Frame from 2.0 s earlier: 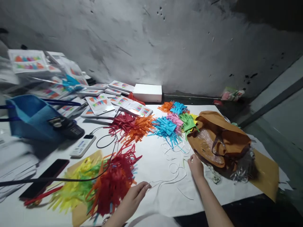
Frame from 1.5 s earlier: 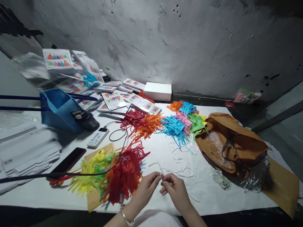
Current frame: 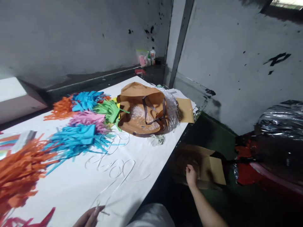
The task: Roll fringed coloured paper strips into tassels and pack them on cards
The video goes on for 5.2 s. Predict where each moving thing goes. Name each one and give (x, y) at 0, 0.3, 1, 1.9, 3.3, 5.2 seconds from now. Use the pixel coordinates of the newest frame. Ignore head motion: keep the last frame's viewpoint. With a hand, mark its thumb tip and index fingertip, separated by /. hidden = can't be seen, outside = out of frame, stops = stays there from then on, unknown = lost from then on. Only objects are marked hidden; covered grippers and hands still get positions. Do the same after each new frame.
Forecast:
white string: hidden (111, 181) outside (76, 223) outside hidden
bunch of multicoloured paper tassels: (28, 223) (28, 223) (28, 223) (28, 223) (28, 223) outside
right hand: (184, 163)/(183, 163) (109, 220)/(107, 216) outside outside outside unknown

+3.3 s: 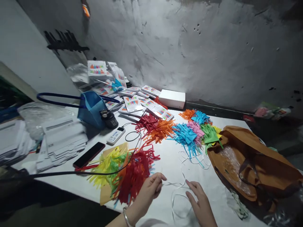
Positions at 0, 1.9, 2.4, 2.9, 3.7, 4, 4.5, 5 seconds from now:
white string: (179, 192) hidden (180, 190) (180, 189) (182, 187) (200, 182) (196, 177) (195, 177)
bunch of multicoloured paper tassels: (124, 172) (139, 160) (139, 160) (139, 159) (134, 163) stops
green paper tassel: hidden hidden hidden hidden (169, 176) (167, 189) (166, 186) (159, 180)
left hand: (164, 176)/(166, 179) (141, 184)/(149, 172) (146, 170)/(153, 168) (140, 157)/(142, 150) (171, 166)/(172, 164) (171, 172)/(170, 170) (170, 174)/(169, 172) (172, 181)/(169, 169)

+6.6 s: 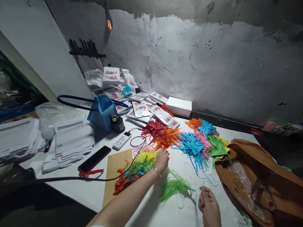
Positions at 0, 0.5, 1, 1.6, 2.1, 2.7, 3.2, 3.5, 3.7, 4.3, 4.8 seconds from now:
white string: (188, 192) (201, 184) (211, 196) (213, 198) (212, 198) (211, 195) (210, 193) (207, 191) (193, 201) (201, 179) (206, 183)
yellow paper tassel: (151, 155) (180, 171) (193, 202) (197, 206) (195, 196) (182, 188) (185, 195) (184, 196) (164, 199) (179, 204) (179, 204)
left hand: (170, 159)/(172, 157) (178, 166)/(177, 166) (183, 189)/(184, 186) (183, 193)/(184, 190) (177, 194)/(185, 190) (179, 201)/(187, 201) (183, 198)/(183, 201) (180, 200)/(183, 205) (183, 221)/(184, 225) (169, 157)/(169, 158) (180, 177)/(179, 175)
right hand: (203, 188)/(202, 189) (192, 192)/(187, 190) (189, 195)/(184, 196) (191, 197)/(185, 201) (190, 202)/(186, 206) (189, 194)/(184, 191) (184, 196)/(179, 190) (184, 195)/(181, 200) (198, 186)/(196, 190) (187, 185)/(183, 190) (188, 190)/(183, 191)

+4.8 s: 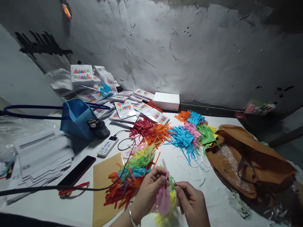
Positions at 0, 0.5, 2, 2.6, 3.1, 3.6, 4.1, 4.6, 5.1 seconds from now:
white string: (194, 177) (190, 180) hidden (211, 197) (207, 197) (209, 196) (214, 205) (212, 207) (240, 222)
green paper tassel: (172, 186) (172, 186) (157, 166) (173, 170) (186, 191) (188, 188) (181, 177) (177, 176) (181, 169)
yellow paper tassel: (168, 208) (168, 208) (159, 181) (175, 184) (179, 198) (178, 201) (169, 183) (165, 181) (173, 182)
pink paper tassel: (163, 197) (164, 207) (153, 184) (158, 185) (161, 186) (161, 190) (161, 194) (157, 193) (167, 188)
left hand: (167, 177)/(167, 174) (172, 193)/(168, 190) (160, 176)/(162, 177) (181, 183)/(184, 182) (183, 184)/(183, 186) (181, 184)/(183, 186) (183, 193)/(185, 194) (181, 192)/(186, 192) (182, 166)/(185, 161)
right hand: (177, 188)/(173, 189) (173, 197)/(172, 207) unknown

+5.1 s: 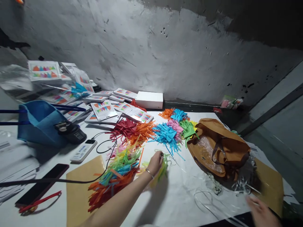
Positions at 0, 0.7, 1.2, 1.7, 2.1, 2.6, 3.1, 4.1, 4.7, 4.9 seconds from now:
white string: (211, 199) (186, 186) (182, 186) (180, 186) (183, 191) (192, 193) (195, 192) stops
bunch of multicoloured paper tassels: (115, 177) (118, 175) (114, 175) (109, 174) (112, 177) stops
green paper tassel: (163, 164) (165, 158) stops
yellow paper tassel: (155, 177) (158, 166) stops
pink paper tassel: (149, 183) (161, 175) stops
red paper tassel: hidden hidden hidden (109, 192) (125, 195) (132, 201) (137, 201) (137, 203) (133, 203) (134, 199)
left hand: (163, 160)/(165, 156) (117, 177)/(121, 166) unknown
right hand: (241, 196)/(245, 199) (147, 205)/(141, 208) (145, 200)/(139, 205) (140, 192)/(140, 192) (143, 175)/(143, 183) (150, 183)/(147, 182) (151, 186)/(151, 194) (152, 191)/(153, 199) (152, 187)/(151, 190) (153, 189)/(150, 187)

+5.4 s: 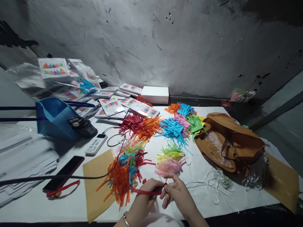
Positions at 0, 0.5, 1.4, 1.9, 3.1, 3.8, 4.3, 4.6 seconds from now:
white string: (208, 185) (208, 186) (198, 189) (194, 182) (201, 189) (203, 189) (194, 185) (170, 184)
red paper tassel: (149, 191) (144, 195) (136, 209) stops
blue paper tassel: hidden hidden (131, 167) (126, 163) (147, 194) (150, 183) (142, 191) (151, 192)
left hand: (158, 194)/(164, 188) (161, 193)/(166, 193) (131, 161)/(133, 160) (124, 155)/(126, 152) (153, 176)/(156, 172) (156, 184)/(158, 180) (164, 200)/(166, 196) (137, 180)/(140, 179)
right hand: (165, 183)/(164, 179) (164, 182)/(165, 188) (172, 179)/(171, 179) (161, 185)/(160, 187) (162, 173)/(158, 174) (159, 182)/(157, 186) (169, 170)/(169, 172) (174, 168)/(175, 169)

